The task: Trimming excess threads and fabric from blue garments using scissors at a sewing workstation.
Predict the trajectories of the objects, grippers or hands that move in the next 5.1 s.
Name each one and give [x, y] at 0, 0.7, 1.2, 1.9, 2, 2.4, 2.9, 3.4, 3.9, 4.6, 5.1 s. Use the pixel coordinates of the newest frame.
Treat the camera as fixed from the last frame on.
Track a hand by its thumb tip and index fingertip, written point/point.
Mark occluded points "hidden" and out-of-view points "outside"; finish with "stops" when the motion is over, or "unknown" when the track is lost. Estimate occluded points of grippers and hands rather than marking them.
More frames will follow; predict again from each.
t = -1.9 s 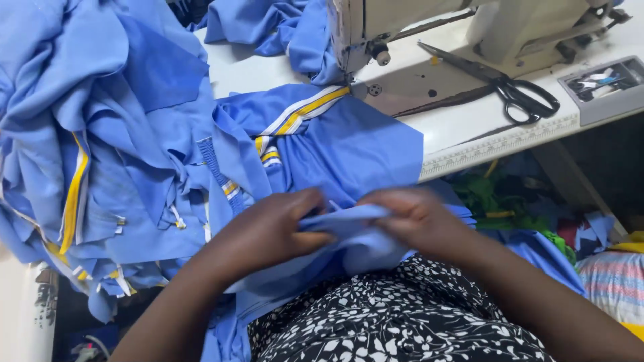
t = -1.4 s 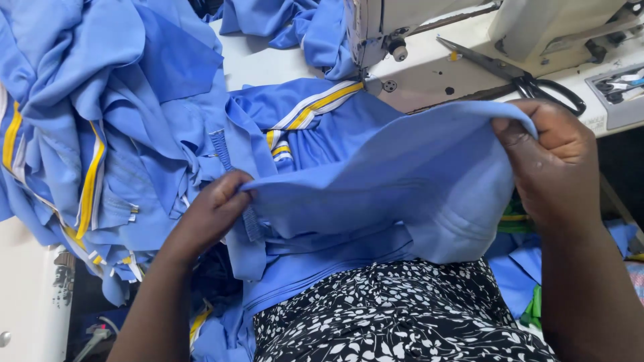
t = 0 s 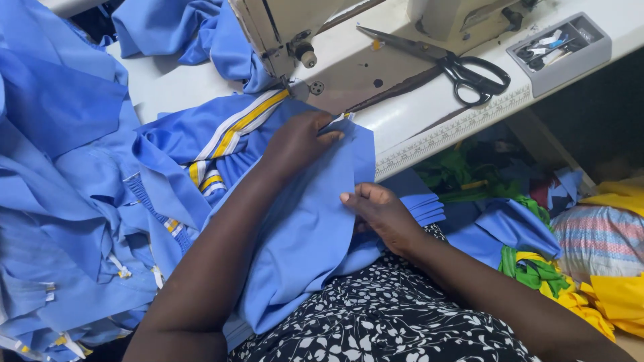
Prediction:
blue garment with yellow and white stripes: [221, 146] [221, 146] [221, 146] [190, 137] [189, 137] [187, 131] [183, 129] [183, 128] [182, 134] [187, 135] [194, 131]
light blue sleeve with elastic cuff: [302, 226] [322, 221] [296, 217] [283, 212] [284, 211] [281, 206] [276, 207] [254, 189] [257, 195] [254, 197] [269, 186]
left hand: [340, 136]/[333, 134] [364, 131]/[348, 132] [361, 166]/[364, 145] [313, 138]/[299, 105] [313, 138]/[299, 103] [308, 131]/[298, 99] [309, 132]/[301, 99] [334, 241]/[324, 232] [245, 237]/[247, 224] [246, 216]/[253, 201] [322, 220]/[314, 189]
right hand: [342, 197]/[342, 201] [370, 211]/[374, 171] [363, 212]/[365, 170] [470, 25]/[486, 10] [474, 17]/[495, 5] [483, 19]/outside [501, 13]/[499, 9] [350, 148]/[343, 131] [341, 246]/[341, 245] [343, 233]/[343, 232] [343, 236]/[341, 237]

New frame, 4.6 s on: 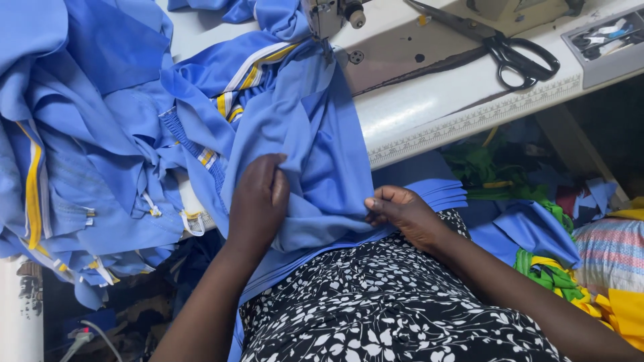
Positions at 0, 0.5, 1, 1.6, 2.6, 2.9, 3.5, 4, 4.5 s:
blue garment with yellow and white stripes: [231, 85] [238, 82] [239, 79] [237, 73] [240, 77] [241, 76] [238, 70] [225, 49] [222, 49]
light blue sleeve with elastic cuff: [287, 156] [300, 149] [298, 152] [298, 137] [296, 131] [296, 131] [293, 129] [291, 130] [288, 125]
left hand: [278, 170]/[287, 157] [348, 189]/[344, 157] [354, 183]/[359, 168] [344, 137]/[346, 123] [358, 140]/[356, 130] [362, 147]/[363, 140] [345, 132]/[351, 121] [343, 100]/[336, 89] [328, 107]/[336, 87]
right hand: [367, 203]/[366, 204] [367, 206]/[363, 208] [366, 206]/[361, 209] [361, 163]/[365, 177] [363, 156]/[360, 144] [362, 157]/[364, 149] [348, 136]/[350, 128] [338, 118]/[342, 108] [565, 1]/outside

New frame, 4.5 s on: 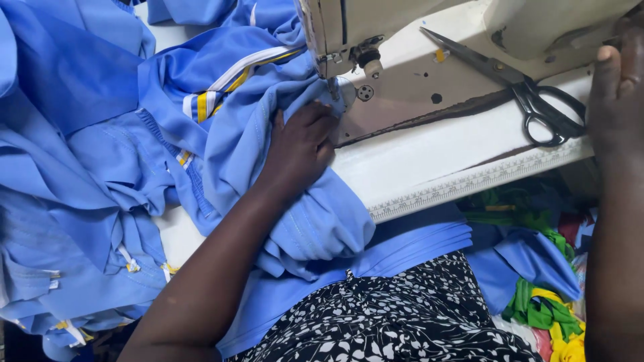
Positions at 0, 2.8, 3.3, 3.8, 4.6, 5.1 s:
blue garment with yellow and white stripes: [206, 82] [141, 45] outside outside outside outside
light blue sleeve with elastic cuff: [282, 166] [275, 147] [272, 25] [237, 21] [211, 53] [211, 53]
left hand: [328, 147]/[338, 124] [300, 206]/[258, 154] [306, 23]/outside [224, 49]/[212, 25] [317, 265]/[295, 220] [302, 325]/[296, 297]

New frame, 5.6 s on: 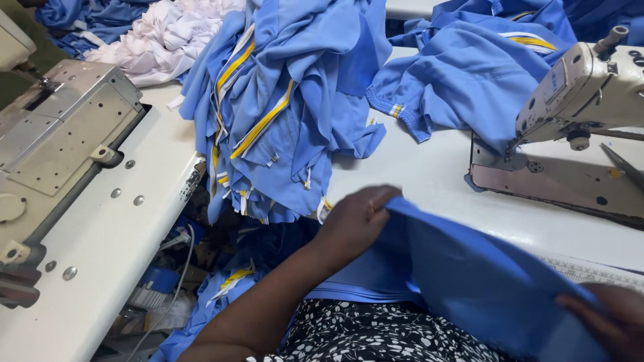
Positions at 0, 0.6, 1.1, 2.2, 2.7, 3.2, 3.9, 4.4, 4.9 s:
plain blue fabric panel: [483, 287] [454, 206] [428, 217] [518, 250] [550, 174] [427, 224] [436, 214] [537, 219] [537, 219]
light blue sleeve with elastic cuff: hidden hidden hidden hidden hidden hidden [296, 32] [428, 80] [430, 204]
left hand: [380, 216]/[399, 199] [418, 230]/[424, 217] [446, 228]/[436, 235] [480, 199]/[490, 210] [391, 84]/[380, 57] [454, 189]/[443, 156] [288, 21]/[256, 13] [363, 24]/[378, 22] [408, 263]/[372, 267]
right hand: [551, 316]/[553, 288] [531, 241]/[563, 250] [496, 301]/[480, 264] [503, 307]/[507, 295] [603, 353]/[569, 329] [558, 316]/[567, 327] [469, 257]/[487, 215] [483, 240]/[471, 207] [498, 259]/[492, 251]

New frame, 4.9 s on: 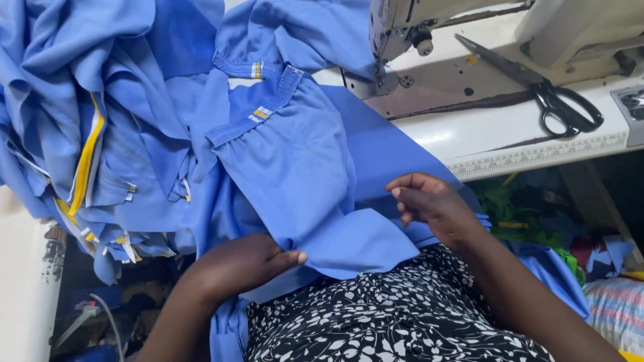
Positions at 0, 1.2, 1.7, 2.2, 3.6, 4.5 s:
plain blue fabric panel: [377, 166] [377, 166] [377, 166] [377, 166] [358, 174] [307, 116]
light blue sleeve with elastic cuff: [302, 176] [315, 193] [320, 187] [346, 188] [336, 154] [341, 143]
left hand: [300, 250]/[270, 269] [338, 161]/[364, 135] [312, 113]/[309, 100] [338, 93]/[328, 96] [402, 124]/[386, 96] [401, 116]/[396, 83]
right hand: [393, 194]/[388, 187] [374, 223]/[373, 201] [390, 196]/[393, 200] [434, 208]/[431, 218] [424, 200]/[427, 200] [592, 47]/[605, 34]

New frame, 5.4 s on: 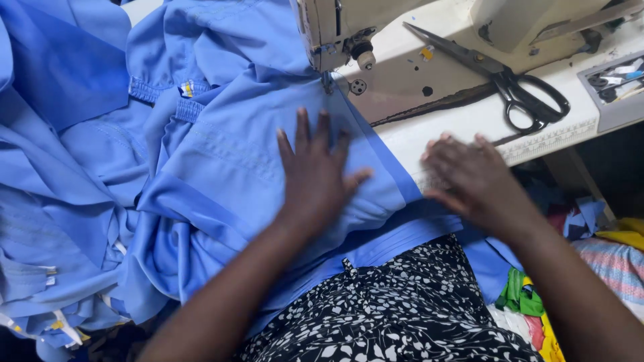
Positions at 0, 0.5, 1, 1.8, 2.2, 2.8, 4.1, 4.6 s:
plain blue fabric panel: [191, 241] [168, 244] [171, 274] [166, 277] [155, 286] [163, 288] [185, 244] [199, 233]
light blue sleeve with elastic cuff: [277, 156] [250, 151] [258, 163] [261, 161] [240, 169] [247, 164] [264, 139] [268, 135]
left hand: [364, 171]/[344, 128] [281, 169]/[289, 150] [325, 239]/[333, 207] [285, 230]/[296, 206] [273, 232]/[286, 202] [315, 219]/[320, 206] [330, 186]/[346, 159] [354, 183]/[357, 173]
right hand: [433, 187]/[428, 152] [339, 231]/[327, 196] [358, 226]/[342, 207] [364, 237]/[342, 214] [335, 239]/[326, 212] [345, 247]/[330, 230] [357, 213]/[353, 199] [367, 203]/[364, 195]

